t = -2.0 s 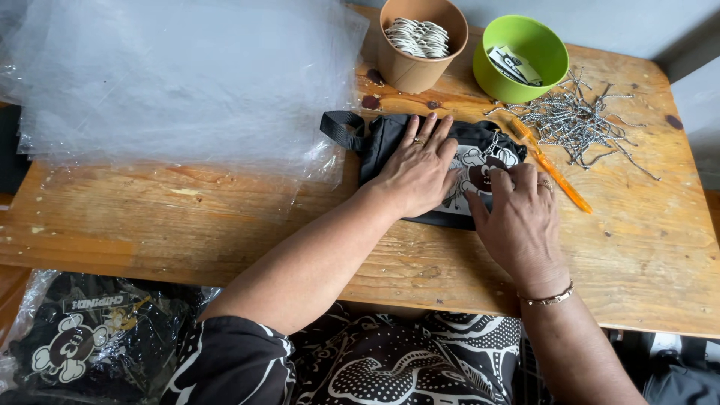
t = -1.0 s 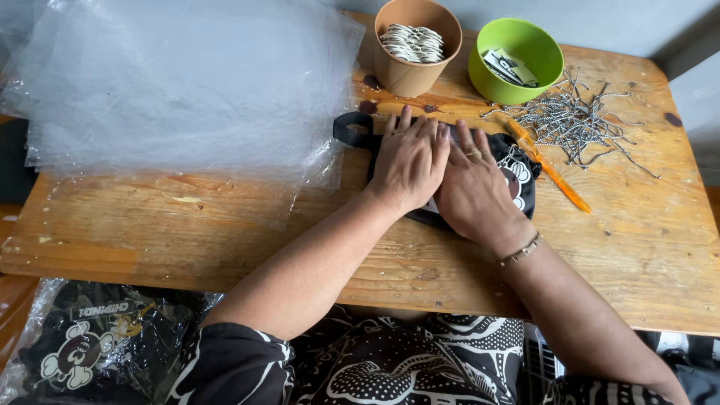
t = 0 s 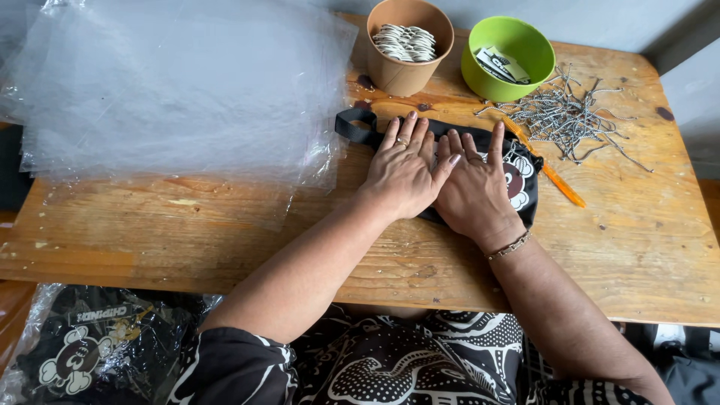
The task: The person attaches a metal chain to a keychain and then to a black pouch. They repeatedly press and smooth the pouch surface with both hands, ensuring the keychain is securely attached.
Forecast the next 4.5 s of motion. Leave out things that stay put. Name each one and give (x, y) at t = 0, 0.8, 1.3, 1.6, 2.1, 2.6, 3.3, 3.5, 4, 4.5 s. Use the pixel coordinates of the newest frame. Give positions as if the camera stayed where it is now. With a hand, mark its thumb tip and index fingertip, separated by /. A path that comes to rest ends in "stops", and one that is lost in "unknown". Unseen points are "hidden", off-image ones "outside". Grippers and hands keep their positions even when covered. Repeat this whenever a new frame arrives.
skull-and-crossbones keychain tag: (512, 181) (512, 181) (512, 181) (512, 181) (512, 181) (512, 181) (491, 166) (487, 163) (481, 172) (491, 178)
left hand: (458, 158)/(428, 135) (478, 182)/(433, 143) (470, 174)/(426, 132) (466, 165)/(416, 118) (471, 175)/(433, 131) (467, 164)/(421, 127) (457, 169)/(447, 133) (463, 185)/(451, 144) (458, 182)/(446, 141) (432, 152)/(426, 119)
right hand: (440, 184)/(439, 138) (434, 192)/(436, 142) (435, 190)/(437, 144) (434, 189)/(434, 144) (436, 187)/(432, 142) (440, 179)/(441, 135) (472, 148)/(495, 123) (465, 150)/(497, 122) (473, 148)/(504, 120) (448, 136)/(445, 110)

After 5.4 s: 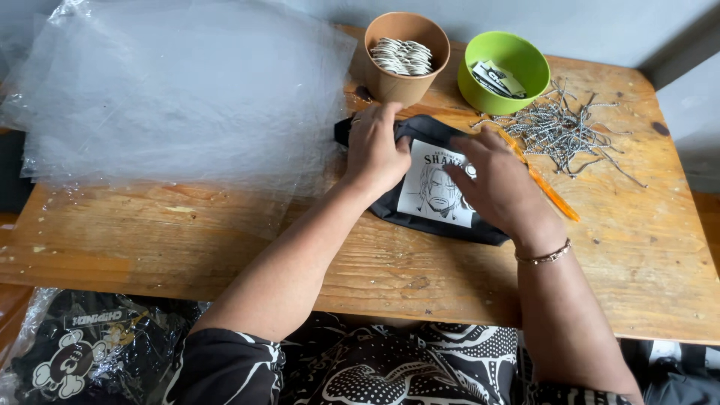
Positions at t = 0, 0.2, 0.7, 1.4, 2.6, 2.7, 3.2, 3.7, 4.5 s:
black pouch with white printed label: (439, 180) (446, 181) (455, 180) stops
left hand: (405, 141)/(400, 109) (422, 141)/(427, 110) (427, 118)/(400, 119) (459, 159)/(444, 156) (441, 156)/(433, 145) (437, 152)/(429, 146) (429, 148)/(420, 151) (414, 147)/(394, 122) (428, 148)/(413, 119)
right hand: (451, 167)/(448, 141) (442, 151)/(443, 100) (457, 141)/(451, 115) (442, 143)/(450, 122) (458, 108)/(453, 132) (462, 104)/(460, 134) (450, 116)/(473, 147) (442, 130)/(448, 124) (437, 147)/(449, 145)

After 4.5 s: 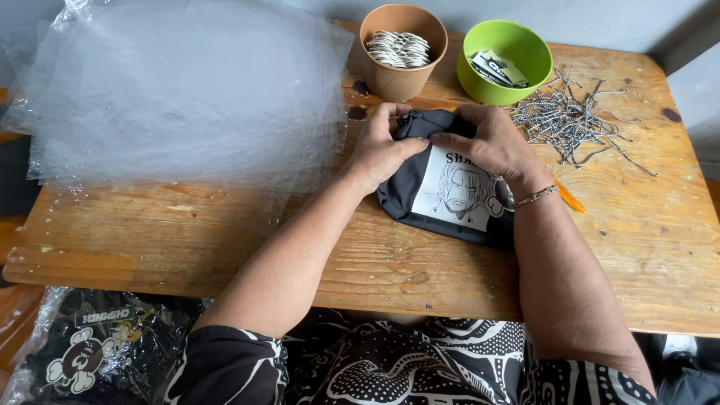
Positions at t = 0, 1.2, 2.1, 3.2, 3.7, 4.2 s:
black pouch with white printed label: (452, 178) (447, 182) (439, 170) stops
left hand: (426, 143)/(412, 114) (462, 172)/(430, 121) (441, 166)/(431, 125) (427, 155)/(431, 129) (430, 158)/(436, 133) (435, 163)/(439, 133)
right hand: (436, 141)/(448, 139) (426, 149)/(433, 125) (409, 170)/(443, 139) (414, 190)/(452, 144) (417, 199)/(429, 167) (406, 202)/(427, 170)

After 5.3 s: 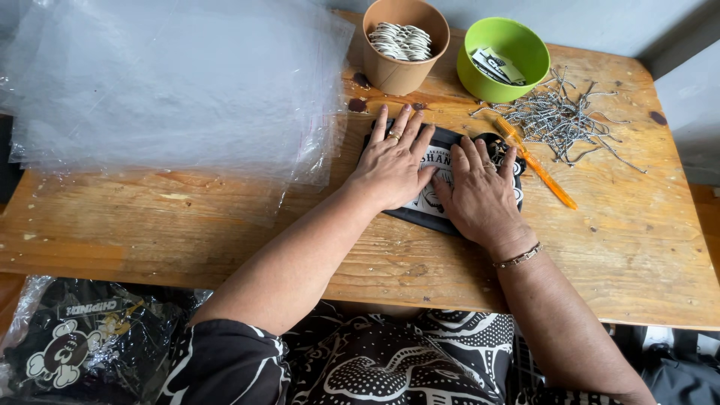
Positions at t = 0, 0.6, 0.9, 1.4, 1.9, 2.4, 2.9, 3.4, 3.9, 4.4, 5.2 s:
left hand: (437, 167)/(434, 130) (435, 166)/(428, 133) (433, 170)/(437, 146) (439, 171)/(410, 125) (419, 153)/(469, 105) (432, 167)/(439, 128) (447, 174)/(438, 132) (449, 170)/(435, 136) (441, 159)/(433, 133) (451, 151)/(431, 127) (431, 170)/(440, 140)
right hand: (425, 172)/(453, 147) (432, 189)/(441, 144) (432, 191)/(445, 144) (429, 186)/(443, 145) (424, 186)/(445, 141) (423, 192)/(447, 147) (426, 194)/(447, 147) (426, 199)/(447, 144) (430, 189)/(441, 157) (400, 209)/(416, 191) (434, 188)/(440, 160)

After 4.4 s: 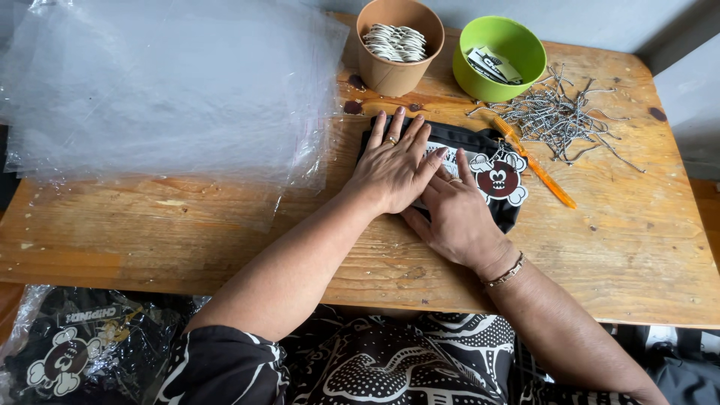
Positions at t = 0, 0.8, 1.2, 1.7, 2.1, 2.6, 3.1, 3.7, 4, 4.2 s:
left hand: (447, 152)/(427, 128) (428, 171)/(437, 141) (431, 171)/(433, 142) (435, 172)/(433, 140) (436, 171)/(433, 140) (433, 170)/(431, 137) (434, 184)/(427, 149) (434, 179)/(431, 140) (440, 177)/(431, 140) (441, 179)/(433, 140)
right hand: (397, 211)/(413, 193) (431, 189)/(436, 161) (432, 190)/(439, 183) (424, 201)/(435, 201) (433, 194)/(439, 193) (431, 207)/(435, 201) (445, 184)/(442, 178) (444, 180)/(451, 157) (441, 176)/(448, 154) (465, 151)/(465, 139)

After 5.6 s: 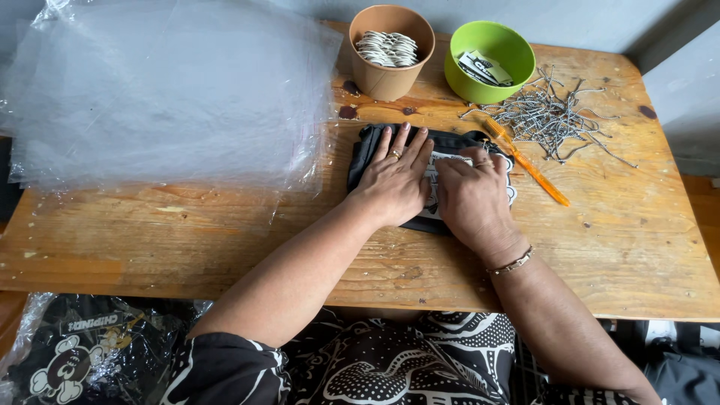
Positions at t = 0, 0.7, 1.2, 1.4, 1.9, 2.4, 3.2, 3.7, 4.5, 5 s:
skull-and-crossbones keychain tag: (506, 178) (506, 178) (468, 167) (462, 170) (461, 168) (468, 165) stops
left hand: (430, 179)/(431, 145) (426, 179)/(430, 145) (430, 177)/(429, 142) (429, 174)/(426, 140) (425, 168)/(422, 134) (436, 148)/(421, 132) (435, 143)/(419, 131) (436, 163)/(428, 157) (434, 164)/(431, 158) (431, 168)/(432, 165)
right hand: (442, 174)/(436, 167) (443, 177)/(446, 179) (459, 179)/(488, 154) (455, 174)/(479, 150) (457, 172)/(468, 155) (410, 214)/(427, 212) (387, 227)/(395, 184) (381, 227)/(394, 186) (377, 237)/(391, 185) (369, 244)/(390, 186)

